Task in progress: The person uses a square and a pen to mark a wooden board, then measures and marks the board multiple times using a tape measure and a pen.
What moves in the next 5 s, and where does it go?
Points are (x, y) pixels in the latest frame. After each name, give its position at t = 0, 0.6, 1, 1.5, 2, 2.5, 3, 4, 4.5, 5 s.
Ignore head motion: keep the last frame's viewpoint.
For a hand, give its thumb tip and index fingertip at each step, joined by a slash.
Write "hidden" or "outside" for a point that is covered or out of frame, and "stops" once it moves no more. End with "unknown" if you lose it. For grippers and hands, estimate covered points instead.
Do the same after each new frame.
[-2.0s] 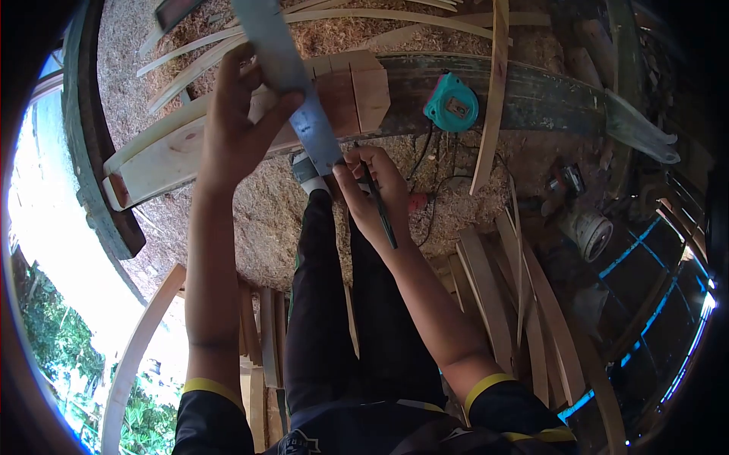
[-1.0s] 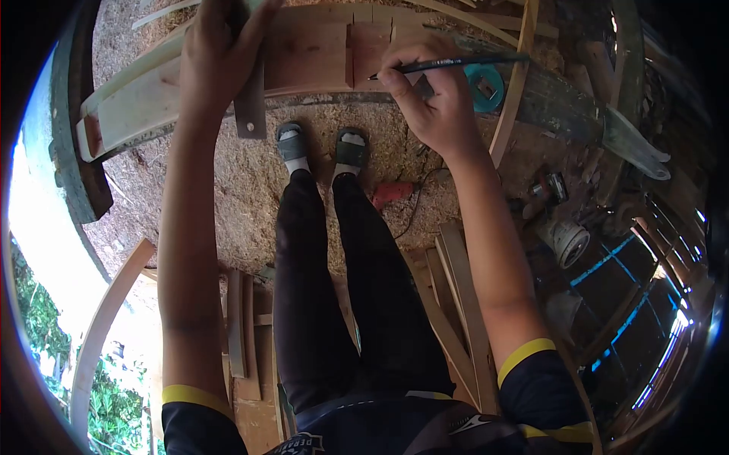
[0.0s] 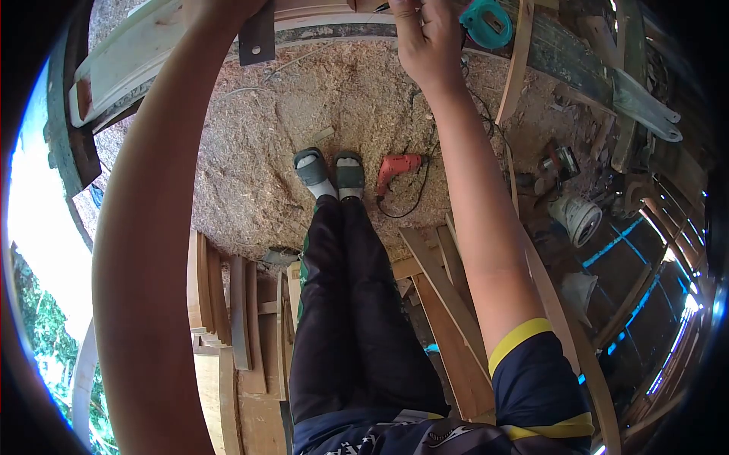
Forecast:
metal try square with red and black handle: (257, 27) (256, 28) (256, 29) (256, 27) outside outside outside outside (592, 37) (576, 67)
thin dark pen: (393, 5) (407, 0) outside outside outside outside (538, 18) (510, 7) stops
left hand: outside outside outside outside outside outside outside outside (556, 41)/(560, 33) outside
right hand: outside outside outside outside outside outside (523, 22)/(530, 35) (529, 42)/(537, 50) (615, 39)/(592, 26) (595, 110)/(587, 102)

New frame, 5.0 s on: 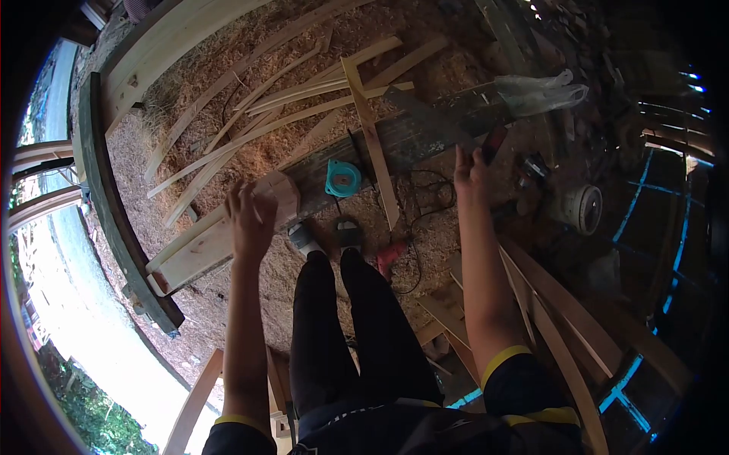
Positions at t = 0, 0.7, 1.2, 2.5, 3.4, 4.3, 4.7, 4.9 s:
metal try square with red and black handle: (447, 127) (426, 116) stops
turquoise tape measure: (343, 179) (343, 179) (343, 179) (343, 179) hidden (313, 270) (305, 361) (321, 397)
left hand: (272, 204)/(255, 184) (269, 229)/(237, 188) (238, 243)/(218, 203) (223, 240)/(213, 225) (214, 249)/(199, 211) (276, 277)/(276, 274) (264, 368)/(265, 360) (206, 421)/(217, 410)
right hand: (481, 149)/(475, 145) (397, 165)/(404, 161) (284, 223)/(252, 189) (244, 221)/(251, 185) (266, 194)/(266, 160) (303, 295)/(292, 264) (295, 379)/(275, 379) (321, 394)/(306, 390)

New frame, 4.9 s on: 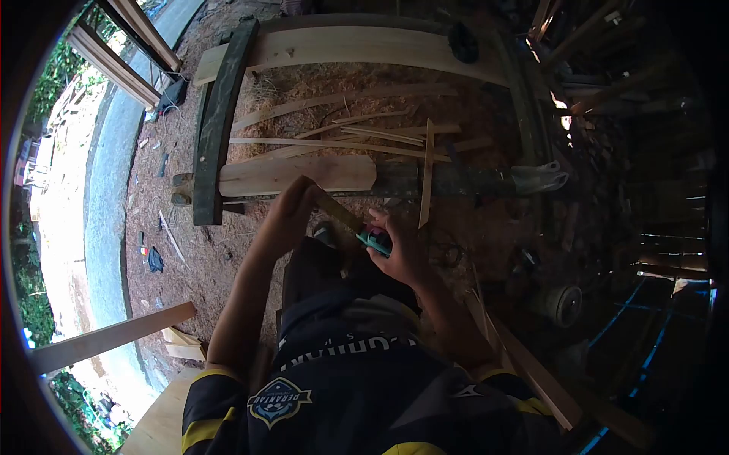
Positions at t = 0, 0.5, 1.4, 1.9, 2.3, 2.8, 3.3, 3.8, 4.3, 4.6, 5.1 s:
turquoise tape measure: (376, 240) (356, 270) (337, 272) (357, 222) (359, 216) (358, 221) (358, 210) stops
left hand: (315, 190)/(320, 195) (271, 129)/(286, 140) (343, 185)/(345, 186) (347, 150)/(347, 146) (348, 153)/(348, 146) (354, 156)/(356, 147) (352, 157)/(355, 152) (352, 159)/(357, 151) (355, 169)/(359, 152) stops
right hand: (370, 248)/(376, 223) (351, 245)/(339, 239) (343, 246)/(339, 253) (359, 201)/(358, 207) stops

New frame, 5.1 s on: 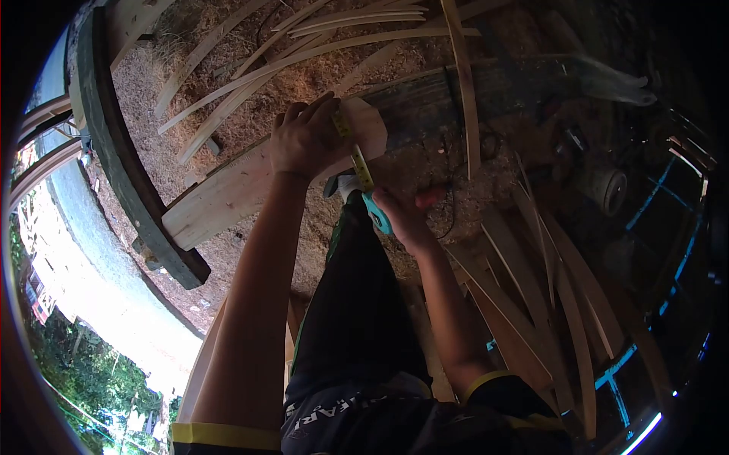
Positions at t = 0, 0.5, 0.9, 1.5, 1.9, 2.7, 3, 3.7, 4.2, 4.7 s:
left hand: (344, 141)/(336, 99) (343, 133)/(336, 102) (344, 125)/(337, 99) (347, 123)/(349, 96) (339, 114)/(340, 95) (339, 113)/(344, 93) (337, 114)/(341, 93) (345, 111)/(338, 99) stops
right hand: (375, 192)/(368, 198) (381, 200)/(367, 194) (380, 198)/(368, 196) (390, 192)/(372, 190) (388, 191)/(372, 189) (384, 193)/(373, 192) stops

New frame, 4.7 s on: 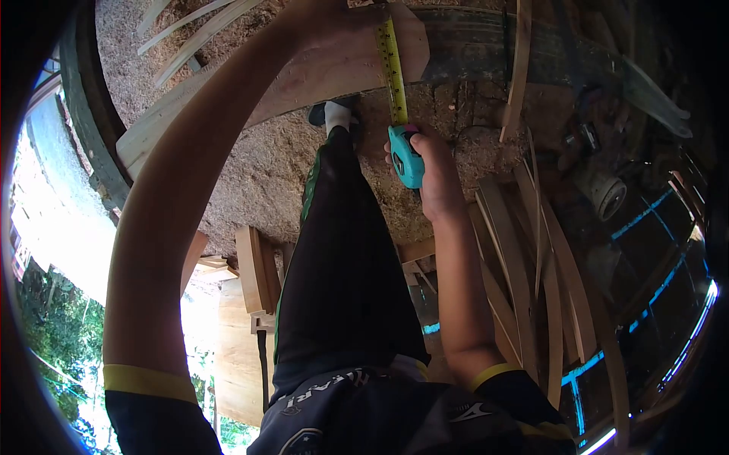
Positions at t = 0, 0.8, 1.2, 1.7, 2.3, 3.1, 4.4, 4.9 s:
thin dark pen: (506, 34) (506, 34) (506, 34) (506, 34) (506, 34) (506, 34) (510, 48) (453, 35)
turquoise tape measure: (406, 156) (404, 156) (405, 159) (404, 157) (404, 163) (401, 157) (379, 143) (394, 135)
left hand: (382, 17)/(383, 5) (380, 13)/outside (379, 15)/outside (377, 12)/outside (315, 6)/outside (397, 150)/(382, 134) (382, 125)/(384, 131) (397, 126)/(385, 124)
right hand: (412, 134)/(394, 131) (406, 125)/(394, 130) (411, 128)/(395, 137) (413, 126)/(394, 135) (421, 134)/(411, 133) (448, 155)/(408, 126) (483, 41)/(487, 49) (407, 5)/outside

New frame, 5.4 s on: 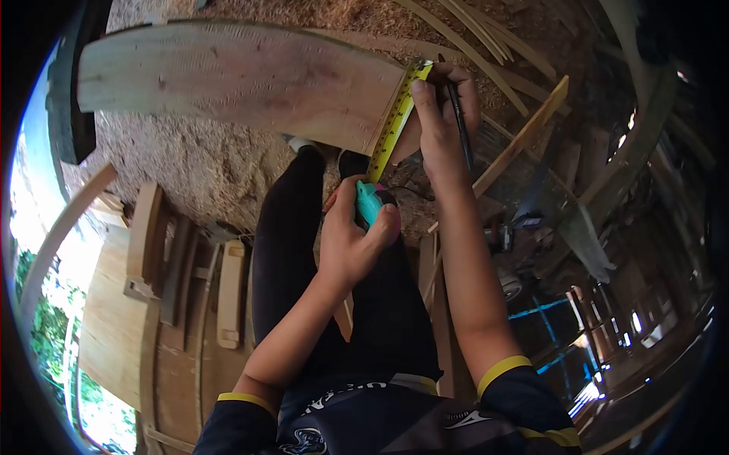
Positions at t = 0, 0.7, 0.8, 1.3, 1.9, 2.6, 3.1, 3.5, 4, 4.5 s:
thin dark pen: (458, 116) (439, 112) (440, 113) (440, 115) (444, 112) (442, 114) (444, 115) (453, 117) (502, 109) (495, 111)
turquoise tape measure: (374, 206) (361, 206) (362, 205) (362, 215) (357, 221) stops
left hand: (392, 208)/(366, 184) (374, 202)/(339, 155) (375, 206)/(354, 165) (374, 213)/(360, 185) (373, 222)/(356, 191) stops
right hand: (415, 83)/(428, 70) (408, 80)/(423, 60) (408, 80)/(423, 59) (407, 87)/(419, 63) (412, 87)/(414, 66) (408, 85)/(408, 73) (414, 90)/(410, 69) (431, 91)/(426, 65) (448, 91)/(443, 87) (420, 81)/(421, 84)

